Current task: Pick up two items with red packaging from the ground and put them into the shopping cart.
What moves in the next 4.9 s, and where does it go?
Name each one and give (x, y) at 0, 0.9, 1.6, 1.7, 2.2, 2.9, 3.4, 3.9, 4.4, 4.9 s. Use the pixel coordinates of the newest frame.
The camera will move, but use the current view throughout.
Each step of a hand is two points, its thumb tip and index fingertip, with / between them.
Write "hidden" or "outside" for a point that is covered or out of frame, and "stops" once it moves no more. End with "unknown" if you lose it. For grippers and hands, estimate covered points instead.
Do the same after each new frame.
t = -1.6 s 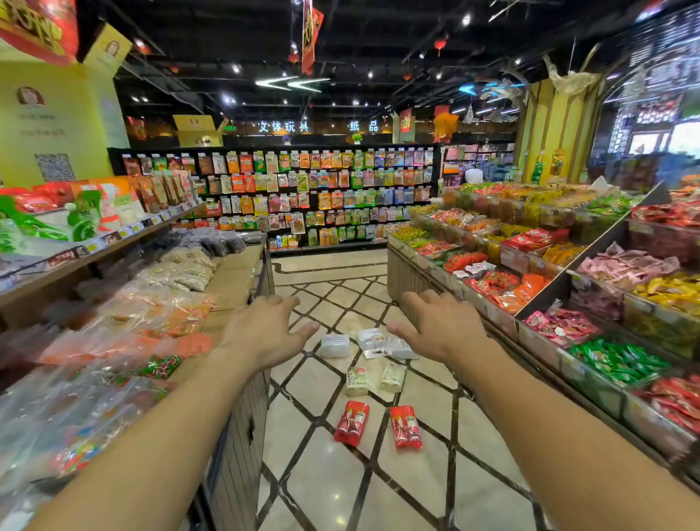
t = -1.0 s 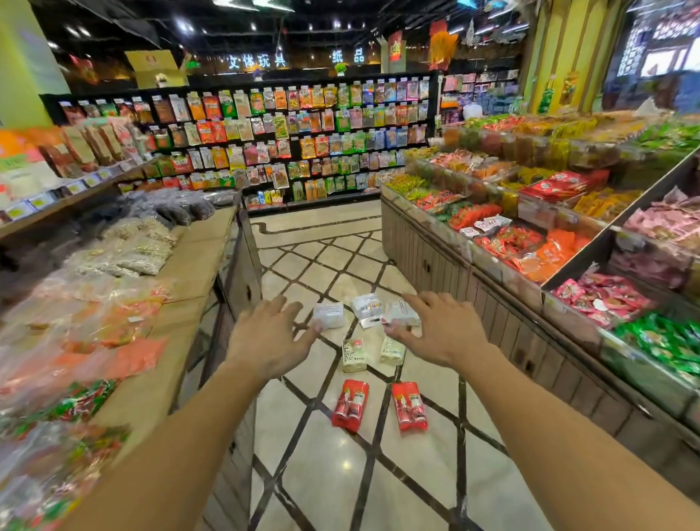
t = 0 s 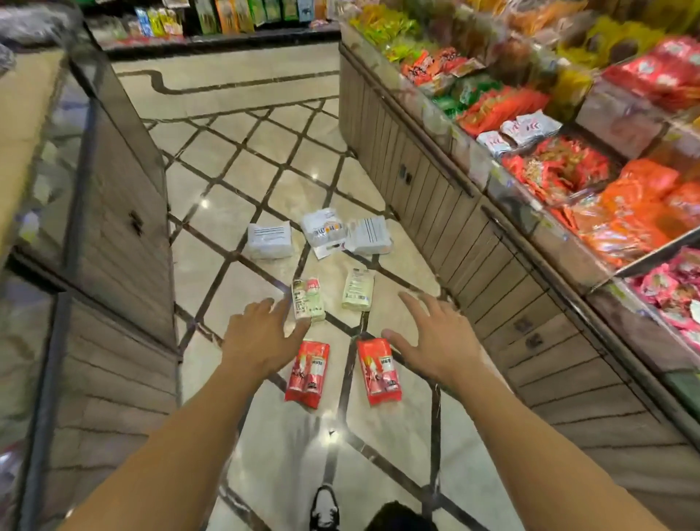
red pack of paper cups: (307, 372) (307, 372) (313, 375) (315, 374) (324, 334) (414, 99) outside hidden hidden hidden
red pack of paper cups: (380, 370) (380, 370) (366, 371) (364, 370) (369, 332) (499, 116) outside hidden hidden hidden
left hand: (310, 316)/(288, 296) (336, 351)/(323, 351) (319, 364)/(308, 371) (321, 362)/(308, 368) (330, 320)/(316, 323) (426, 78)/(406, 94) outside unknown
right hand: (382, 327)/(402, 287) (365, 350)/(375, 339) (363, 364)/(378, 365) (363, 363)/(376, 361) (370, 318)/(384, 314) (516, 94)/(535, 95) outside unknown

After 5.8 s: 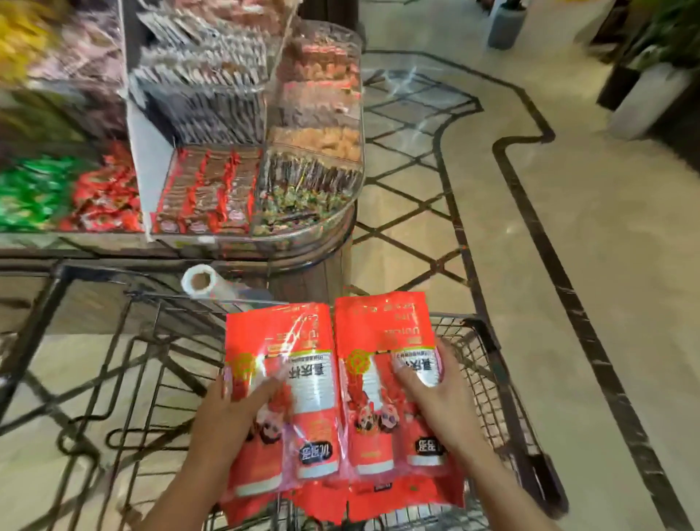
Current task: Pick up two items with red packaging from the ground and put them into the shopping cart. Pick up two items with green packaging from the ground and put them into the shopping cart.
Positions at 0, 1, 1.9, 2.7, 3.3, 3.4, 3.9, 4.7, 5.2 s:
red pack of paper cups: (283, 405) (309, 408) (307, 400) stops
red pack of paper cups: (392, 396) (366, 409) (366, 401) stops
left hand: (287, 375)/(268, 370) (307, 389)/(283, 396) outside unknown
right hand: (393, 363)/(412, 341) (362, 389)/(388, 382) (139, 278)/(162, 216) unknown

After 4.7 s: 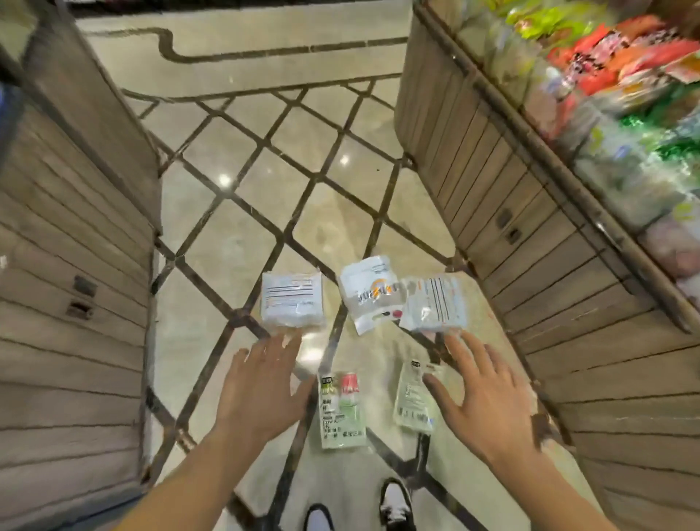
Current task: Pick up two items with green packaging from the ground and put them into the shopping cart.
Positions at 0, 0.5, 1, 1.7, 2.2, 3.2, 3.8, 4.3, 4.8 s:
pale green pack of paper cups with cup picture: (341, 409) (341, 409) (340, 408) (344, 379) (490, 149) hidden hidden hidden hidden
pale green pack of paper cups with barcode: (417, 396) (417, 396) (417, 393) (417, 369) outside hidden hidden hidden hidden
left hand: (307, 383)/(289, 362) (345, 412)/(330, 398) (346, 407)/(328, 405) (346, 371)/(335, 373) (510, 127)/(466, 136) unknown
right hand: (424, 377)/(441, 342) (406, 408)/(415, 389) (410, 395)/(435, 396) (417, 364)/(433, 357) outside unknown

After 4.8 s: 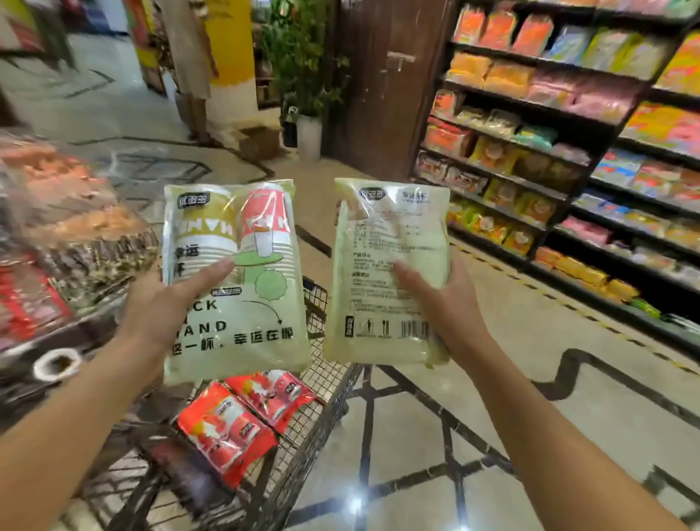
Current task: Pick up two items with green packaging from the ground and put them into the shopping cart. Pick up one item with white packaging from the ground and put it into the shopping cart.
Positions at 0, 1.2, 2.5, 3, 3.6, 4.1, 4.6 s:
pale green pack of paper cups with cup picture: (234, 281) (215, 391) (257, 452) (257, 452) hidden hidden hidden
pale green pack of paper cups with barcode: (388, 273) (264, 343) (282, 386) (282, 386) hidden hidden hidden
left hand: (238, 266)/(223, 273) (216, 376)/(190, 393) (211, 399)/(181, 401) (57, 389)/outside unknown
right hand: (391, 266)/(419, 247) (263, 344)/(272, 327) (250, 354)/(253, 329) (98, 313)/(64, 287) unknown

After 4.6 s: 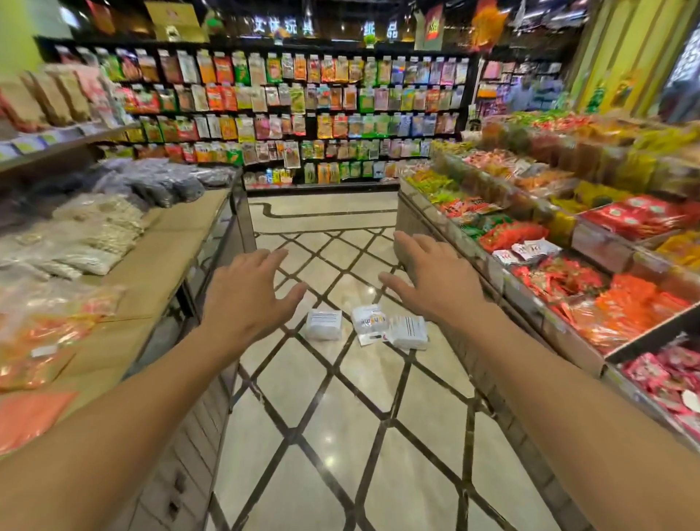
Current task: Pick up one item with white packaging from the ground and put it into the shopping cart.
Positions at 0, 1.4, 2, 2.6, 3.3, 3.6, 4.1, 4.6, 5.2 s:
white plastic pack with dark stripes: (324, 324) (324, 324) (324, 324) (324, 322) (331, 282) (351, 234) (388, 157) (402, 158) (383, 254)
left hand: (308, 281)/(287, 247) (307, 185)/(298, 182) (312, 266)/(305, 265) (319, 316)/(308, 320) (326, 276)/(320, 277) (345, 230)/(340, 230) (386, 158)/(391, 158) (401, 147)/(431, 147) (376, 198)/(443, 210)
right hand: (379, 271)/(396, 226) (329, 185)/(336, 182) (325, 271)/(330, 266) (328, 320)/(340, 319) (336, 279)/(346, 281) (355, 232)/(367, 233) (392, 157)/(412, 159) (391, 146)/(415, 155) (345, 227)/(335, 262)

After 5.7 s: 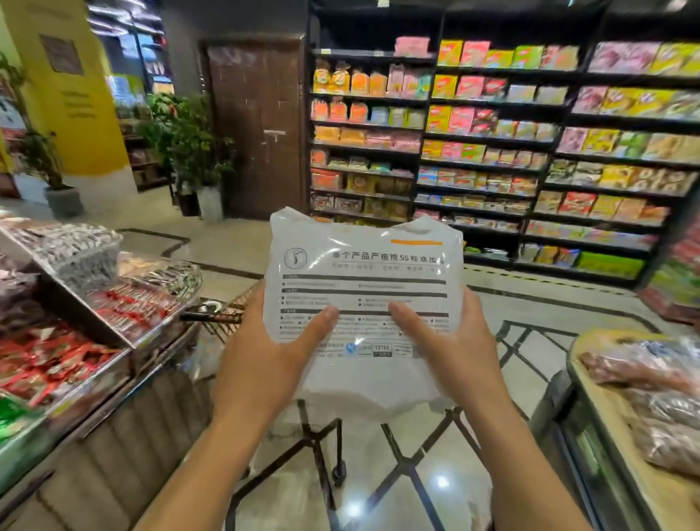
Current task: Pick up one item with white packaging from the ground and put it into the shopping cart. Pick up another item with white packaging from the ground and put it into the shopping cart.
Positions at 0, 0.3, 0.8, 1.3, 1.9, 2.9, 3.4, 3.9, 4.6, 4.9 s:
white plastic pack with dark stripes: (364, 307) (389, 266) (378, 235) (331, 230) (303, 276) (310, 310) (328, 258) hidden hidden hidden
left hand: (333, 307)/(299, 280) (375, 252)/(348, 238) (376, 224)/(353, 222) (332, 227)/(311, 230) (304, 285)/(286, 291) (299, 306)/(289, 321) (280, 274)/(254, 274) (379, 345)/(379, 378) unknown
right hand: (394, 307)/(434, 280) (413, 255)/(436, 242) (393, 225)/(404, 215) (342, 225)/(346, 218) (309, 265)/(302, 267) (305, 302)/(297, 302) (279, 254)/(245, 257) (319, 292)/(240, 299) unknown

